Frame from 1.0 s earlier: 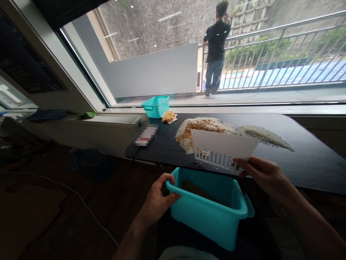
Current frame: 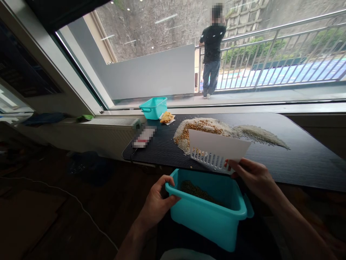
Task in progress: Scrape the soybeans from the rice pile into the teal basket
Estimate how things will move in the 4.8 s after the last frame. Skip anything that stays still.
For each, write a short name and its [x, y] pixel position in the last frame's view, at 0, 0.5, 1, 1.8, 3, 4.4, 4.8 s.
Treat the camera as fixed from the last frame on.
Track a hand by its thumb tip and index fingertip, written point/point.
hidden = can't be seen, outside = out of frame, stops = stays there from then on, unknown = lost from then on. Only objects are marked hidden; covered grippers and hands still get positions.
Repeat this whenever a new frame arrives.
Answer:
white slotted plastic scraper: [216, 150] [240, 153] [226, 147] [234, 144] [221, 151] [223, 145] [206, 145]
right hand: [227, 159]/[226, 166] [251, 168]/[246, 170] [239, 158]/[235, 163] [245, 155]/[241, 159] [233, 164]/[228, 167] [237, 158]/[233, 161] [222, 156]/[219, 160]

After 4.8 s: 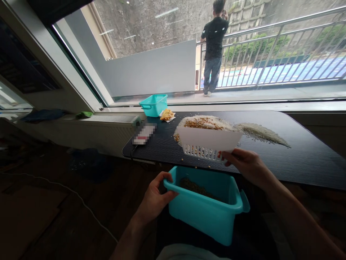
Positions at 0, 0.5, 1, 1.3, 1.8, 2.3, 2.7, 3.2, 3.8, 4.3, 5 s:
teal plastic basket with beans: [204, 204] [196, 205] [219, 212] [216, 211] [214, 210] [213, 210] [211, 209] [205, 203] [190, 199] [198, 204] [213, 209]
white slotted plastic scraper: [207, 143] [214, 147] [242, 151] [230, 145] [225, 144] [222, 144] [214, 140] [202, 141] [187, 140] [193, 146] [214, 144]
left hand: [178, 189]/[171, 184] [171, 185]/[163, 181] [189, 192]/[179, 185] [186, 192]/[177, 186] [185, 192]/[176, 186] [184, 192]/[175, 185] [183, 190]/[174, 184] [180, 187]/[172, 181] [168, 183]/[161, 179] [174, 183]/[166, 180] [182, 191]/[174, 184]
right hand: [222, 153]/[220, 157] [231, 156]/[227, 159] [255, 162]/[253, 169] [245, 156]/[242, 159] [240, 154]/[236, 158] [237, 153]/[232, 155] [229, 149]/[224, 152] [216, 146]/[214, 151] [200, 145]/[200, 149] [207, 149]/[206, 151] [229, 151]/[227, 155]

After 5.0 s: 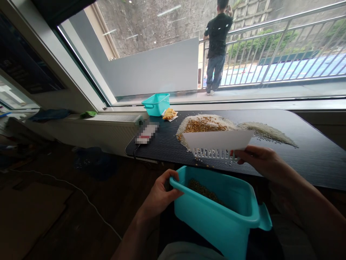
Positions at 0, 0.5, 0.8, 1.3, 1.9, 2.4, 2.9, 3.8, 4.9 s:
white slotted plastic scraper: [217, 144] [218, 150] [221, 152] [226, 154] [226, 143] [243, 135] [238, 140] [232, 143] [236, 152]
right hand: [233, 150]/[231, 155] [240, 158]/[234, 161] unknown

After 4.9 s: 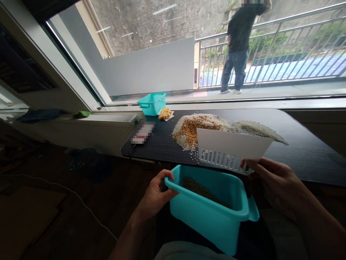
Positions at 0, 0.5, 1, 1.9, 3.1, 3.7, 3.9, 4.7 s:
teal plastic basket with beans: [208, 207] [208, 206] [207, 207] [207, 206] [206, 206] [212, 208] [213, 208] [219, 210]
white slotted plastic scraper: [231, 150] [211, 149] [245, 139] [253, 143] [261, 128] [232, 134] [227, 137] [242, 142]
left hand: [180, 188]/[172, 183] [180, 188]/[171, 183] [181, 187]/[173, 183] [182, 186]/[172, 184] [182, 186]/[173, 185] [186, 187]/[177, 185] [186, 188]/[177, 185] [189, 190]/[180, 185]
right hand: [246, 161]/[242, 165] [221, 158]/[222, 165] [252, 150]/[250, 156] [258, 155]/[258, 160] [265, 138]/[264, 145] [240, 144]/[240, 151] [236, 146]/[236, 153] [251, 154]/[253, 160]

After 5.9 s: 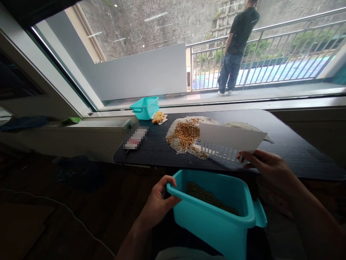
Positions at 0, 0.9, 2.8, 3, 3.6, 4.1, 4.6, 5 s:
white slotted plastic scraper: [229, 142] [233, 149] [226, 151] [230, 151] [226, 154] [220, 151] [241, 143] [228, 144]
right hand: [241, 152]/[239, 156] [248, 159]/[248, 166] [240, 160]/[239, 168] [241, 162]/[242, 169] [239, 166]/[238, 169] [233, 163]/[231, 168] [244, 153]/[248, 159] [236, 152]/[239, 159]

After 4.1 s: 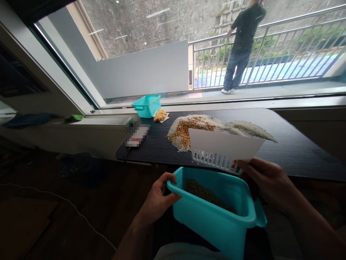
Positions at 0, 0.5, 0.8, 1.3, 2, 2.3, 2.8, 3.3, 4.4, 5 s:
teal plastic basket with beans: [213, 210] [213, 211] [213, 211] [213, 211] [212, 211] [213, 211] [212, 210] [212, 210] [207, 209] [206, 208]
white slotted plastic scraper: [223, 149] [244, 142] [231, 143] [235, 151] [229, 145] [235, 137] [226, 141] [223, 144] [211, 153] [238, 139]
right hand: [236, 161]/[234, 166] [248, 152]/[251, 158] [239, 151]/[242, 158] [248, 165]/[245, 170] [238, 155]/[237, 161] [241, 148]/[240, 153] [238, 152]/[236, 158] [235, 154]/[235, 162] [226, 162]/[224, 166] [243, 151]/[242, 156]

